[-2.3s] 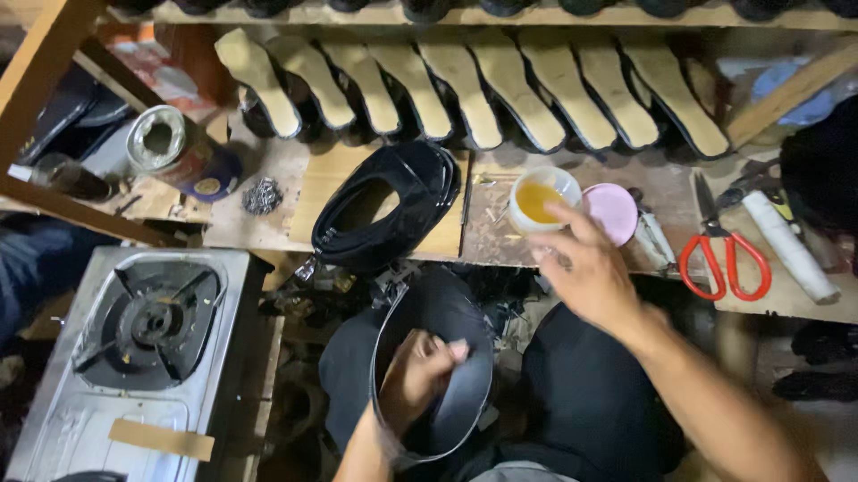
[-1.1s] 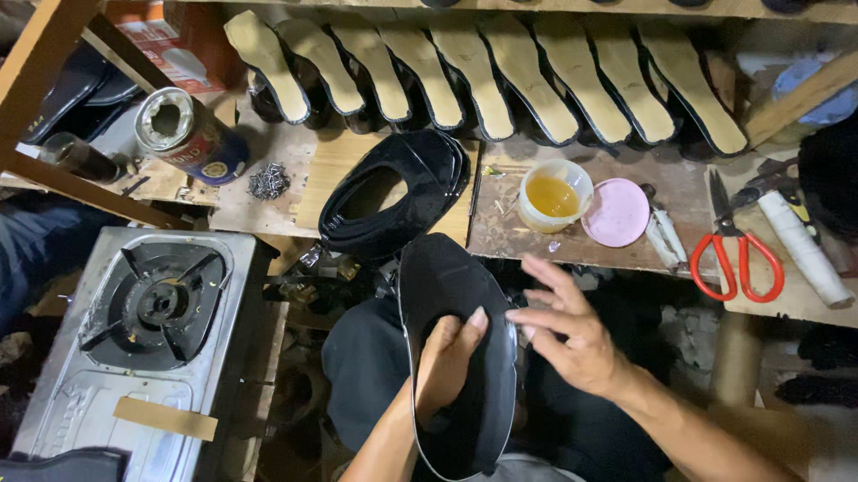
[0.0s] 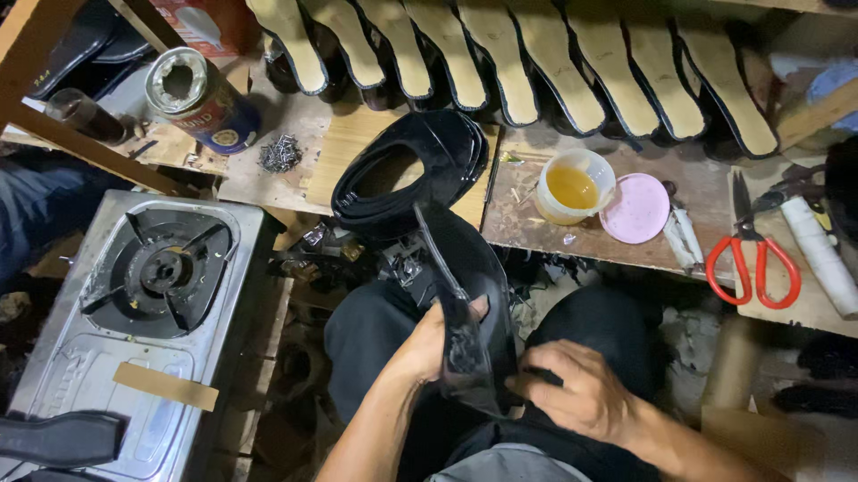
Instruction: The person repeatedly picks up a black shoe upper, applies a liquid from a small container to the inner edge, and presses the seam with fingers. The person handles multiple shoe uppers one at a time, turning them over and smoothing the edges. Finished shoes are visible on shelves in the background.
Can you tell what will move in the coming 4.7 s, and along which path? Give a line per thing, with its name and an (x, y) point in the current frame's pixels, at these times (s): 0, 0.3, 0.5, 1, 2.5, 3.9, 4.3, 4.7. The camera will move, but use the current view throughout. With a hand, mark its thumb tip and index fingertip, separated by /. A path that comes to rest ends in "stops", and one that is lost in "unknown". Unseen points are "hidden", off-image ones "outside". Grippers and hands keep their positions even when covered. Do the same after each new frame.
black shoe upper: (468, 308) (464, 306) (469, 323) (433, 315) outside hidden hidden hidden
black shoe upper: (410, 169) (410, 169) (410, 169) (410, 169) hidden (409, 163) (283, 241) (425, 341)
left hand: (479, 308)/(490, 310) (497, 317)/(501, 326) (509, 336)/(510, 340) (482, 296)/(488, 299) (518, 396)/(528, 373) (352, 213)/(342, 201) (324, 239)/(316, 243) (416, 318)/(412, 316)
right hand: (527, 392)/(513, 380) (537, 355)/(523, 353) (558, 314)/(540, 313) (525, 412)/(545, 324) outside (634, 284)/(658, 278) (620, 265)/(637, 255) (584, 225)/(594, 194)

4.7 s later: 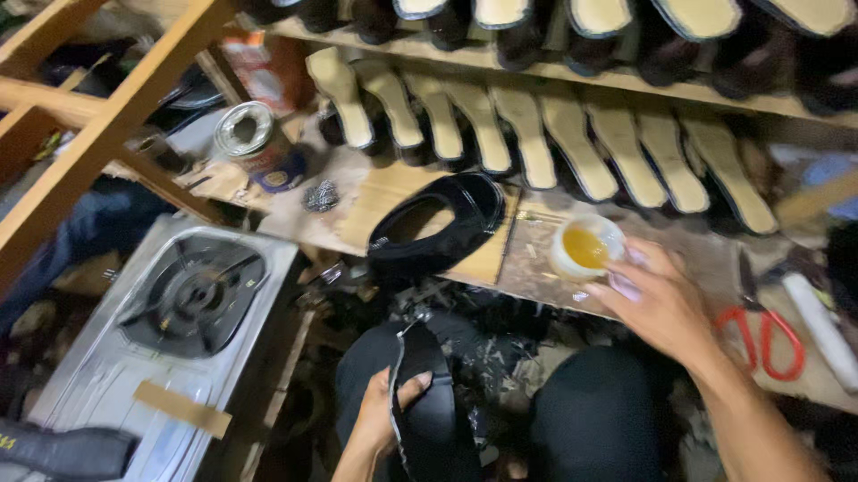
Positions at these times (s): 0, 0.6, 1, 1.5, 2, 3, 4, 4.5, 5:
black shoe upper: (432, 402) (463, 403) (502, 413) (519, 435) (510, 420) (501, 408) (496, 389) (452, 363) (432, 384)
left hand: (423, 375)/(420, 373) (464, 369)/(468, 354) (513, 369)/(522, 366) (510, 374)/(520, 380) (497, 359)/(503, 342) (493, 316)/(499, 346) (514, 361)/(523, 366) (463, 337)/(483, 348) (478, 376)/(483, 397)
right hand: (600, 295)/(610, 265) (590, 305)/(606, 303) (573, 394)/(548, 378) (564, 390)/(549, 379) (566, 414)/(549, 394) (561, 406)/(546, 372) (573, 380)/(553, 362) (584, 356)/(575, 337) (574, 288)/(590, 258)

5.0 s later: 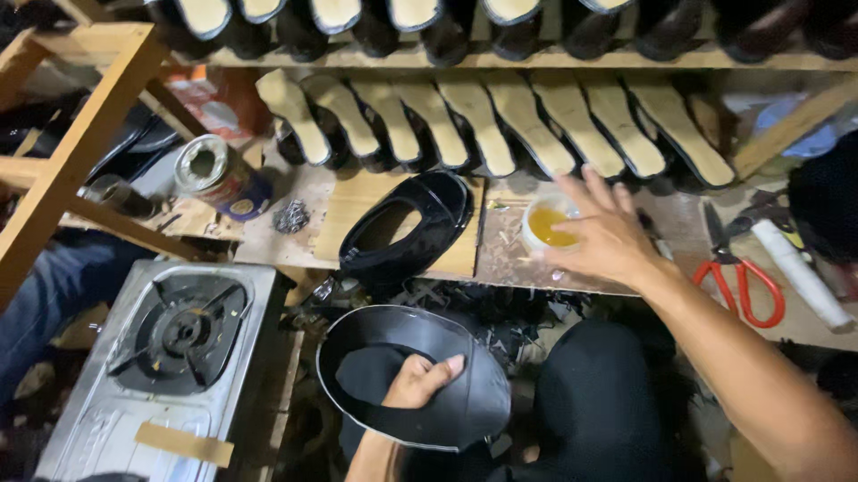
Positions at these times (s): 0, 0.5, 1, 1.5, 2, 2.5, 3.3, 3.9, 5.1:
black shoe upper: (414, 376) (431, 372) (419, 360) (420, 370) (444, 380) (427, 374) (450, 316) (444, 371) (459, 375)
left hand: (460, 362)/(467, 382) (478, 359)/(495, 366) (459, 328)/(477, 351) (454, 315)/(476, 342) (489, 363)/(508, 372) (471, 348)/(489, 353) (446, 332)/(443, 328) (433, 327)/(441, 346) (476, 334)/(498, 360)
right hand: (542, 262)/(555, 231) (538, 375)/(512, 365) (536, 369)/(519, 354) (527, 387)/(510, 386) (540, 357)/(525, 359) (545, 343)/(523, 342) (562, 302)/(546, 287) (543, 261)/(552, 219) (531, 371)/(513, 351)

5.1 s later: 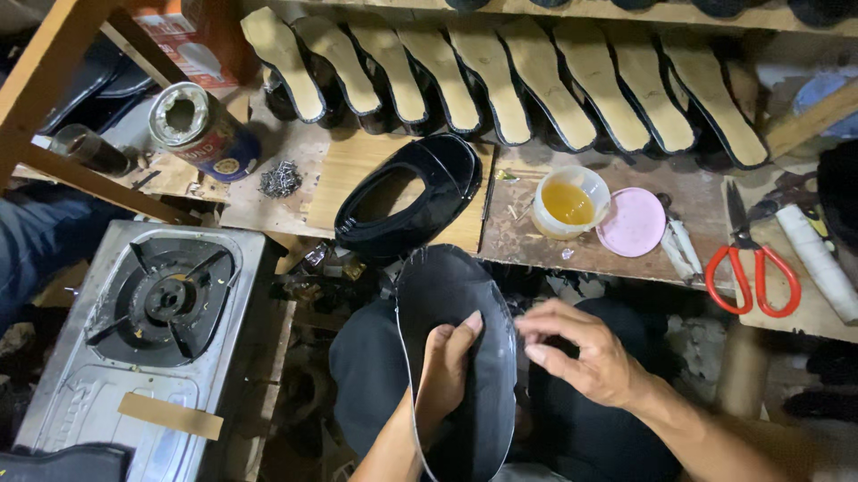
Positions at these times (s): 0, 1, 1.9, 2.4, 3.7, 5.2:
black shoe upper: (459, 359) (461, 328) (473, 360) (433, 339) outside hidden
left hand: (478, 318)/(500, 345) (485, 312)/(491, 309) (512, 367)/(499, 378) (473, 311)/(469, 329) (501, 390)/(517, 368) (460, 361)/(459, 334)
right hand: (533, 357)/(515, 336) (530, 404)/(516, 389) (565, 336)/(544, 328) (547, 376)/(547, 331) outside outside

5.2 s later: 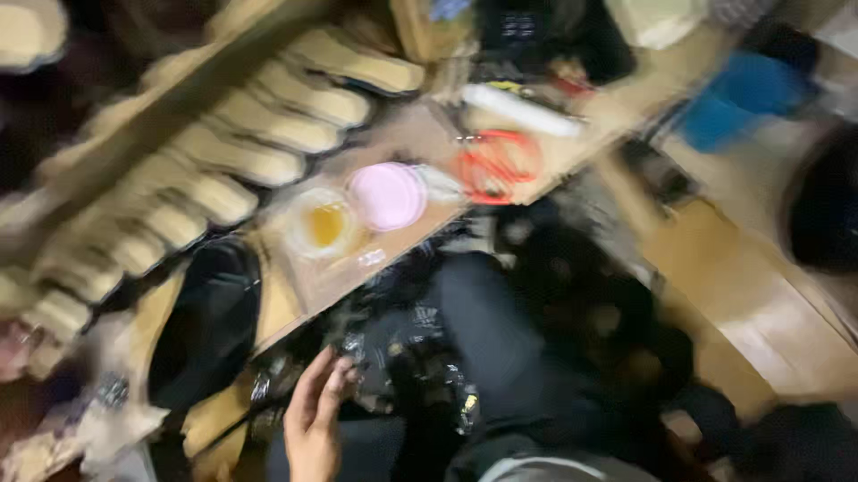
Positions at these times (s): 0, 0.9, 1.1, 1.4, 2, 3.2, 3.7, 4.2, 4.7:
black shoe upper: (205, 321) (182, 307) (194, 368) (253, 472) (287, 393) (361, 386) (379, 376) (358, 375) (321, 387)
left hand: (333, 378)/(328, 353) (163, 393)/(157, 387) (183, 401)/(180, 401) (275, 415)/(272, 412) (313, 389)/(319, 377) (303, 347)/(308, 322) (308, 323)/(340, 323) (305, 325)/(320, 334) (279, 344)/(291, 347)
right hand: (596, 380)/(597, 368) (523, 205)/(527, 193) (505, 219)/(504, 203) (368, 224)/(359, 200) (330, 228)/(336, 208) (349, 329)/(314, 339) (352, 328)/(320, 340) (315, 285)/(299, 259) (316, 226)/(329, 204)

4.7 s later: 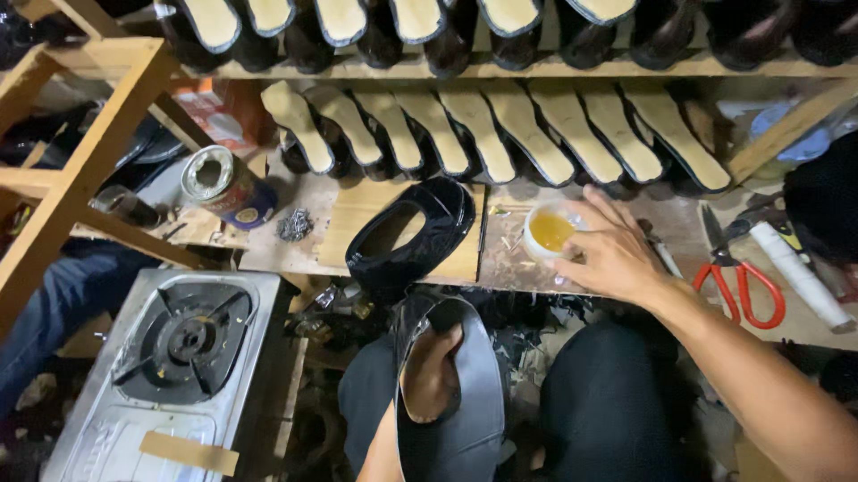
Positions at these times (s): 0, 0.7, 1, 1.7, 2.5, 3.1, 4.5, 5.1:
black shoe upper: (450, 386) (482, 387) (463, 385) (443, 368) (434, 369) (421, 374) (450, 393) (470, 389)
left hand: (455, 331)/(462, 340) (485, 328)/(496, 329) (485, 373)/(505, 375) (465, 343)/(477, 341) (477, 367)/(493, 365) (466, 339)/(482, 365) (475, 372)/(466, 382) (501, 379)/(499, 411)
right hand: (551, 267)/(568, 257) (534, 384)/(518, 342) (542, 367)/(525, 351) (552, 383)/(534, 384) (543, 348)/(523, 333) (536, 396)/(519, 377) (536, 270)/(545, 240) (547, 360)/(522, 344)

